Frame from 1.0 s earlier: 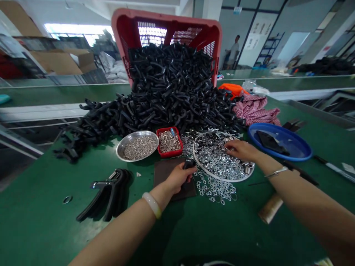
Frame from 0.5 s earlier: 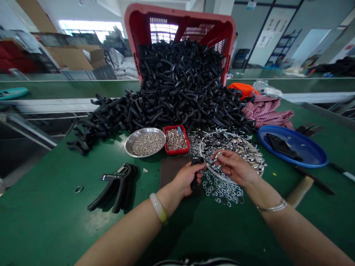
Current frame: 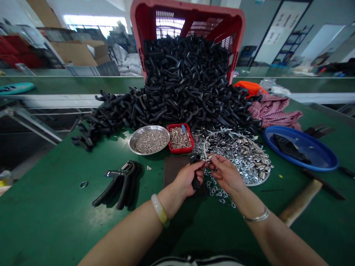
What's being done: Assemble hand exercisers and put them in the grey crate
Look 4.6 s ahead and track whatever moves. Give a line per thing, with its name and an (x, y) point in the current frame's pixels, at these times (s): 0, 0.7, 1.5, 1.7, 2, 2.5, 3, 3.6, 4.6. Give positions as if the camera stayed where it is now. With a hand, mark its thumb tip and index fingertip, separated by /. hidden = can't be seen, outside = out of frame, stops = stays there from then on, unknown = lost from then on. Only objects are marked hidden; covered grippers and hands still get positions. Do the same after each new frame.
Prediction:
black plastic exerciser handle with slot: (195, 171) (196, 179) (195, 181) (191, 180) (187, 170) (190, 170) (189, 172) (189, 173) hidden
adjustment screw with black knob: hidden hidden hidden hidden hidden hidden hidden (204, 129) (180, 164)
left hand: (204, 161)/(203, 162) (204, 168)/(202, 168) (208, 172)/(206, 174) (203, 169)/(205, 172) (188, 151)/(194, 162) (191, 151)/(198, 162) (192, 154)/(196, 164) (193, 154)/(194, 161) unknown
right hand: (212, 158)/(211, 158) (210, 155)/(208, 150) (204, 158)/(201, 156) (207, 155)/(206, 156) (218, 143)/(216, 143) (211, 144)/(211, 145) (198, 161)/(196, 163) (203, 135)/(202, 133) (188, 176)/(181, 169)

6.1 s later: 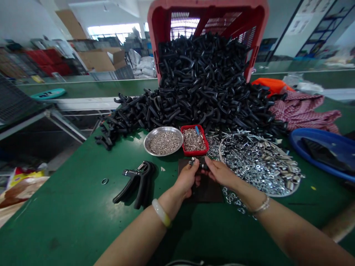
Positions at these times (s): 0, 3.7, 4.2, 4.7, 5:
wooden-handled hammer: (339, 225) hidden hidden (246, 184) (237, 172)
steel coil spring: (192, 161) (211, 174) (211, 175) (209, 173) (209, 172)
adjustment screw with black knob: (202, 166) (201, 173) (200, 175) (201, 172) (201, 171)
left hand: (199, 157)/(199, 167) (205, 162)/(203, 162) (207, 169)/(202, 166) (200, 183)/(198, 164) (200, 183)/(197, 164)

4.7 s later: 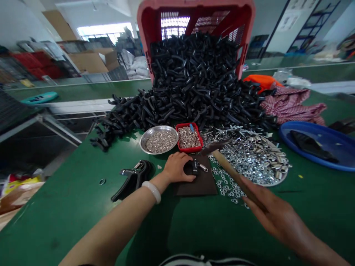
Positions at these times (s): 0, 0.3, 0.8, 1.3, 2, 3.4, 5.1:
black plastic exerciser handle with slot: (190, 169) (190, 168) (189, 166) (205, 163) (207, 178) (189, 168) (193, 168)
black plastic exerciser handle: hidden hidden hidden hidden (107, 138) (183, 148) (191, 158)
wooden-handled hammer: (233, 174) (223, 163) (301, 184) hidden hidden (312, 200) (312, 200)
steel coil spring: (204, 168) (203, 167) (200, 161) (222, 167) (216, 163) (202, 150) hidden
adjustment screw with black knob: (195, 167) (195, 166) (194, 164) (212, 162) (215, 176) hidden hidden
left hand: (194, 177)/(192, 160) (194, 178)/(191, 160) (196, 175)/(188, 158) (219, 176)/(202, 155) (112, 142)/(103, 139) (189, 147)/(190, 154) (201, 161)/(196, 149)
right hand: (248, 199)/(242, 177) (245, 193)/(238, 174) (288, 197)/(306, 181) (246, 165)/(238, 159) (208, 164)/(210, 167) (194, 151)/(197, 152) unknown

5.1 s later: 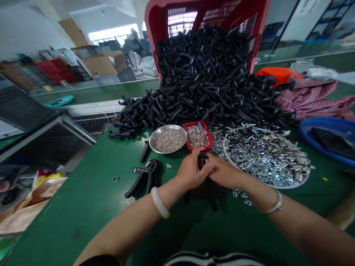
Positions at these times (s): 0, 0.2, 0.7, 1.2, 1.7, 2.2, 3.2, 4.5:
black plastic exerciser handle with slot: (204, 168) (204, 167) (199, 168) (202, 172) (197, 172) stops
steel coil spring: hidden (206, 157) (202, 161) (211, 166) (211, 165) (211, 165) (211, 165) hidden
left hand: (213, 162)/(206, 149) (215, 162)/(202, 142) (209, 177)/(197, 149) (213, 184)/(207, 154) (197, 136)/(196, 134) (197, 134)/(197, 134) (200, 157)/(199, 158) (210, 187)/(203, 162)

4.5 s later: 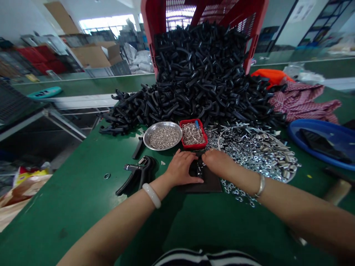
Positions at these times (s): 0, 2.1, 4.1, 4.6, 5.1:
black plastic exerciser handle: (199, 157) (198, 156) (186, 162) (193, 163) (193, 163)
wooden-handled hammer: (333, 197) (340, 214) (335, 208) stops
adjustment screw with black knob: (200, 171) (200, 169) (195, 156) stops
left hand: (204, 184)/(198, 159) (205, 182)/(196, 155) (193, 141)/(192, 159) (190, 157)/(188, 147) (190, 157)/(189, 148)
right hand: (208, 159)/(206, 161) (321, 217)/(349, 200) (206, 158)/(202, 155) (202, 131)/(202, 131) (195, 129)/(197, 126)

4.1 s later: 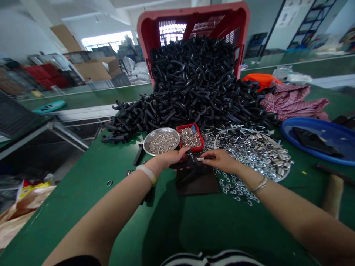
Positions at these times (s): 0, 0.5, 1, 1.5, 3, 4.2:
black plastic exerciser handle: (184, 165) (191, 166) (191, 166) (191, 166) (190, 165) (188, 166)
small blue-handled tool: (194, 129) (194, 129) (193, 125) (193, 120) (211, 149) (200, 152)
left hand: (188, 144)/(189, 162) (187, 160)/(185, 151) stops
right hand: (202, 160)/(198, 158) (197, 135)/(197, 134) (191, 133)/(193, 130) (189, 128)/(191, 125) (198, 154)/(202, 153) (191, 160)/(194, 159)

